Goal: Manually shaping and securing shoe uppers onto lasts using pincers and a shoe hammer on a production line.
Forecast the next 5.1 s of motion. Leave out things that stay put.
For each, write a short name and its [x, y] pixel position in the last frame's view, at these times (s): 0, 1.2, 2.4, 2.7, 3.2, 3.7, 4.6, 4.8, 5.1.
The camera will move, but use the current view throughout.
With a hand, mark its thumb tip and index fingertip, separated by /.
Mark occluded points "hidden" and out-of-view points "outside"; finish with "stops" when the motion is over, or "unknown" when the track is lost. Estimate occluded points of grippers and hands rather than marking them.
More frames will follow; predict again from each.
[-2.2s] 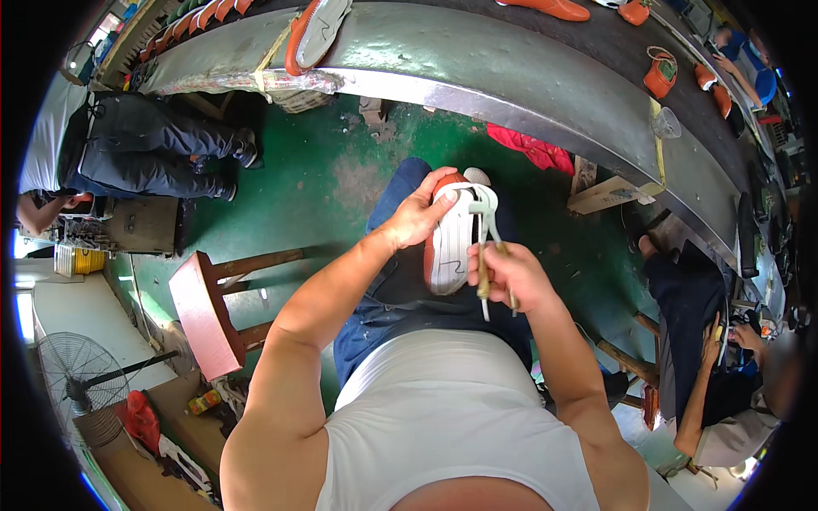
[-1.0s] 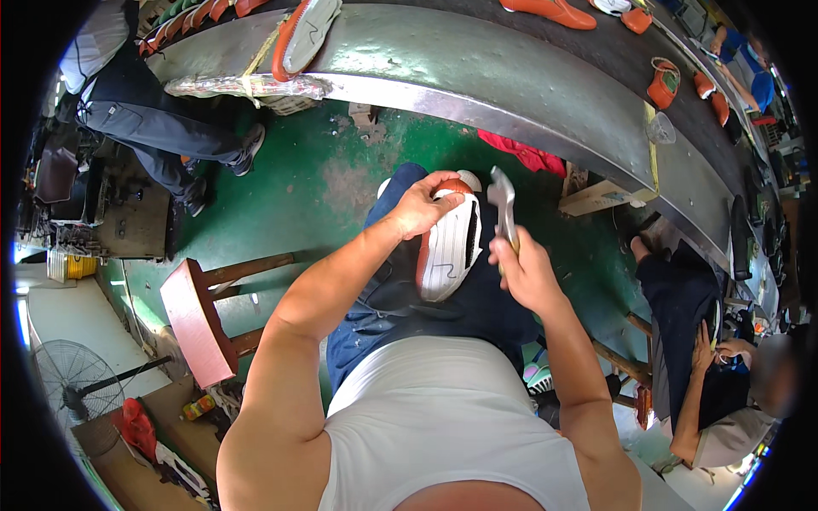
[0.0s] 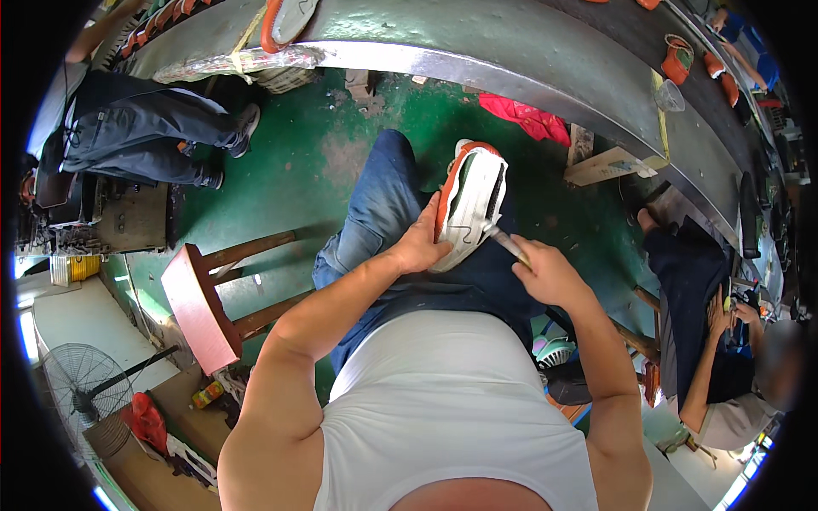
metal lasting pincers: [506, 243] [504, 196] [494, 238] [493, 234] [481, 225] [492, 242] [495, 249] [482, 245] [476, 241]
orange shoe on a last: [469, 204] [470, 194] [458, 220] [472, 222] [460, 219] [463, 226] stops
left hand: [451, 247]/[435, 193] [459, 220]/[473, 188] [442, 217]/[439, 211] [455, 222]/[447, 227] [454, 188]/[465, 181] [472, 195]/[475, 192] [474, 202]/[477, 205] stops
right hand: [517, 266]/[519, 245] [501, 205]/[510, 207] [509, 270]/[504, 244] [500, 254]/[497, 252] [484, 240]/[490, 238] [492, 252]/[485, 266] [511, 272]/[509, 263] [514, 268]/[511, 237] [504, 264]/[502, 242]

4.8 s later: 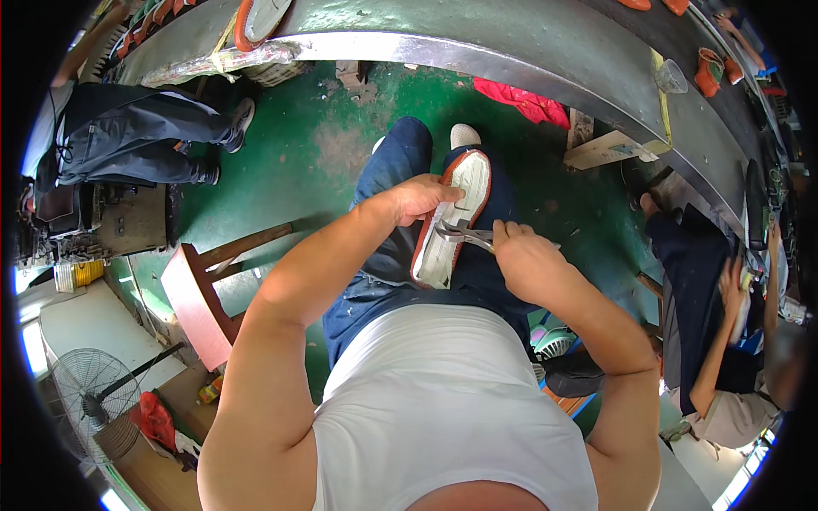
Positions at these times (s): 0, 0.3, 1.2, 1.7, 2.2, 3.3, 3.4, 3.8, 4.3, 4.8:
metal lasting pincers: [472, 236] [466, 232] [479, 254] [469, 264] [458, 263] [510, 229] [507, 223] [497, 213] [498, 212] [481, 219]
orange shoe on a last: [451, 218] [450, 219] [458, 217] [456, 218] [450, 218] [440, 183] [434, 96] outside outside outside
orange shoe on a last: [261, 18] [261, 18] [261, 18] [261, 18] [261, 18] [261, 18] [261, 18] [261, 18] [252, 25] [423, 199]
left hand: [466, 194]/[469, 194] [465, 195]/[467, 195] [465, 210]/[466, 191] [457, 225]/[452, 186] [451, 216]/[448, 190] [439, 162]/[440, 148] [430, 83]/[431, 67] outside outside [423, 166]/[413, 125]
right hand: [506, 259]/[502, 227] [495, 255]/[493, 232] [496, 270]/[500, 259] [493, 281]/[498, 272] [487, 276]/[490, 266] [515, 228]/[497, 242] [514, 227]/[496, 242] [506, 217]/[487, 235] [506, 214]/[488, 231] [483, 250]/[479, 234]

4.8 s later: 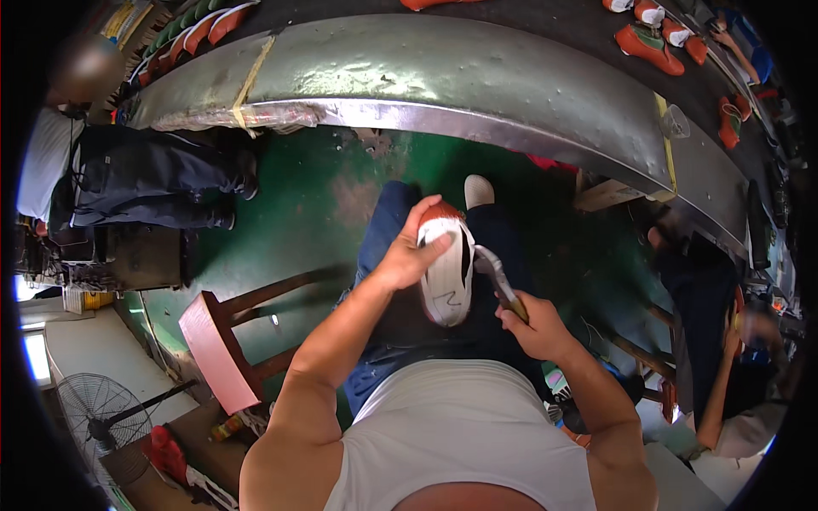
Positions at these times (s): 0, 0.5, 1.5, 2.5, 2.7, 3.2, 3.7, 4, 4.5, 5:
metal lasting pincers: [501, 281] [481, 272] [477, 254] [525, 261] [529, 254] [512, 232] [518, 245] [543, 264] [493, 293] [512, 274]
orange shoe on a last: [446, 263] [444, 269] [449, 267] [467, 273] [474, 291] [470, 258] [473, 259] [478, 262] [484, 260] [492, 255]
left hand: [447, 235]/[436, 193] [442, 243]/[434, 202] [443, 227]/[444, 198] [472, 323]/[462, 240] [476, 321]/[469, 253] [464, 282]/[455, 236] [462, 261]/[470, 252] [462, 296]/[475, 245] [454, 249]/[466, 243] [470, 269]/[477, 241]
right hand: [504, 311]/[500, 294] [485, 296]/[473, 290] [485, 285]/[486, 275] [517, 290]/[507, 272] [500, 286]/[507, 263] [478, 270]/[497, 246] [497, 272]/[505, 260] [531, 291]/[535, 284] [510, 309]/[515, 300] [523, 295]/[527, 283]

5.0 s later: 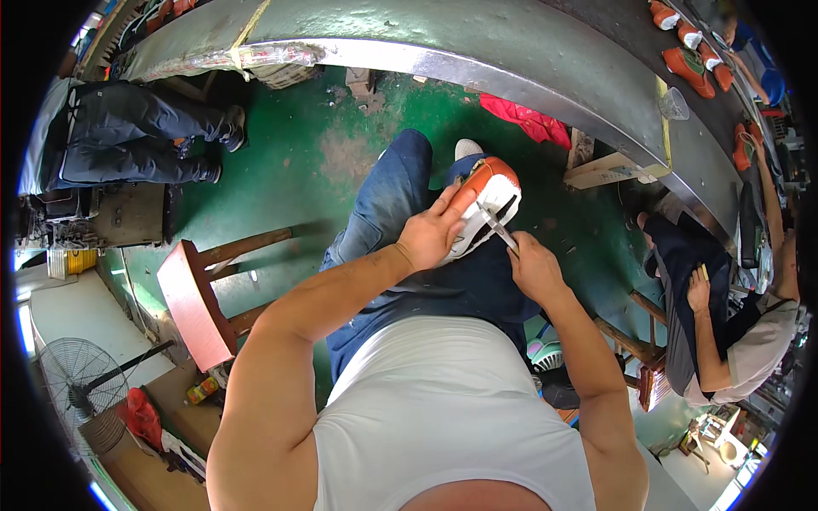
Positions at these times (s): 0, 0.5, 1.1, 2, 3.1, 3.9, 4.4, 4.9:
metal lasting pincers: [498, 229] [497, 211] [544, 232] [467, 240] [478, 269] [489, 289] [470, 250] [490, 268]
orange shoe on a last: [479, 208] [473, 209] [477, 170] [452, 230] [458, 230] [465, 230] [460, 231] [481, 137]
left hand: [456, 219]/[466, 190] [456, 237]/[470, 200] [482, 160]/[466, 115] [445, 202]/[452, 194] [477, 211]/[467, 200] [463, 246]/[442, 204] [452, 269]/[430, 215] [426, 115]/[478, 124]
right hand: [508, 251]/[514, 239] [502, 226]/[509, 223] [528, 252]/[527, 242] [479, 265]/[484, 262] [502, 290]/[499, 267] [518, 305]/[519, 292] [486, 278]/[496, 278] [501, 297]/[513, 287]

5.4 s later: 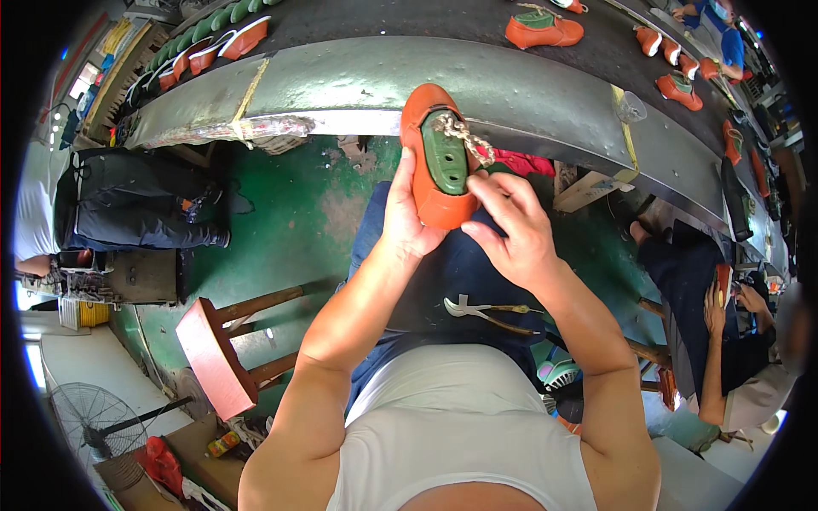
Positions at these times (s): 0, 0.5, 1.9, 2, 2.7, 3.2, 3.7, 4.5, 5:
metal lasting pincers: [487, 313] [487, 313] [487, 313] [487, 313] [487, 313] [487, 313] [471, 328] [473, 270] [466, 257]
orange shoe on a last: [440, 156] [435, 157] [506, 15] [506, 15] [505, 14] [516, 15] [524, 31] stops
orange shoe on a last: hidden hidden outside outside outside [326, 75] [321, 94] [410, 263] [415, 263]
orange shoe on a last: hidden hidden outside outside outside [295, 54] [284, 84] stops
left hand: [402, 147]/[451, 137] [400, 156]/[445, 145] outside outside outside [298, 85]/[280, 88] [359, 58]/[345, 49] [405, 229]/[405, 203] [408, 228]/[411, 205]
right hand: [466, 225]/[471, 181] [461, 224]/[456, 206] [511, 53]/[532, 32] [511, 53]/[532, 32] [510, 55]/[535, 36] [505, 43]/[531, 30] [483, 325]/[491, 302] [462, 299]/[457, 292] [457, 277]/[457, 265]

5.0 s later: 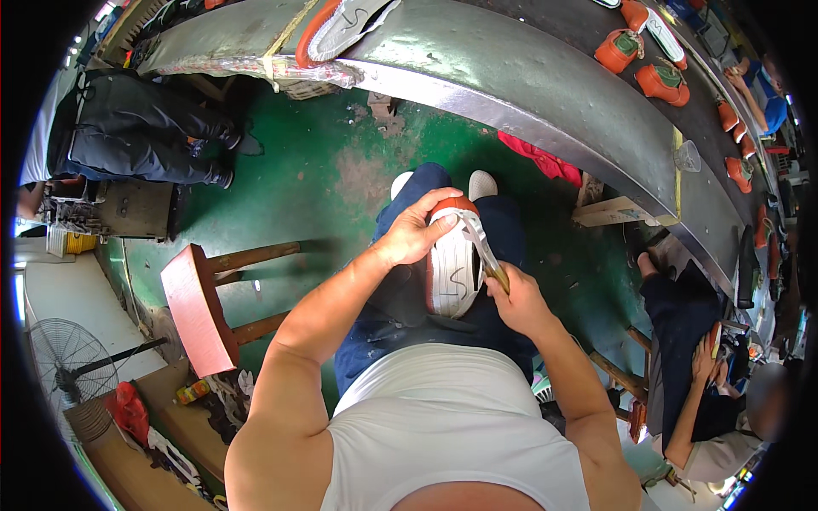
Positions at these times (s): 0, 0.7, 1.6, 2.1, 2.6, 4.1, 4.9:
metal lasting pincers: [484, 250] [505, 239] [506, 289] [494, 290] [497, 273] [536, 283] [504, 265]
orange shoe on a last: [452, 258] [468, 258] [478, 259] [480, 258] [483, 251] [490, 234] [485, 266]
left hand: [454, 219]/[460, 194] [475, 227]/[476, 190] [451, 291]/[457, 239] [446, 279]/[455, 245] [455, 247]/[455, 235] [514, 207]/[498, 182] [466, 245]/[465, 243]
right hand: [492, 283]/[493, 269] [513, 264]/[516, 268] [519, 314]/[520, 286] [519, 314]/[516, 283] [521, 292]/[522, 267] [531, 308]/[527, 300] [526, 293]/[534, 294]

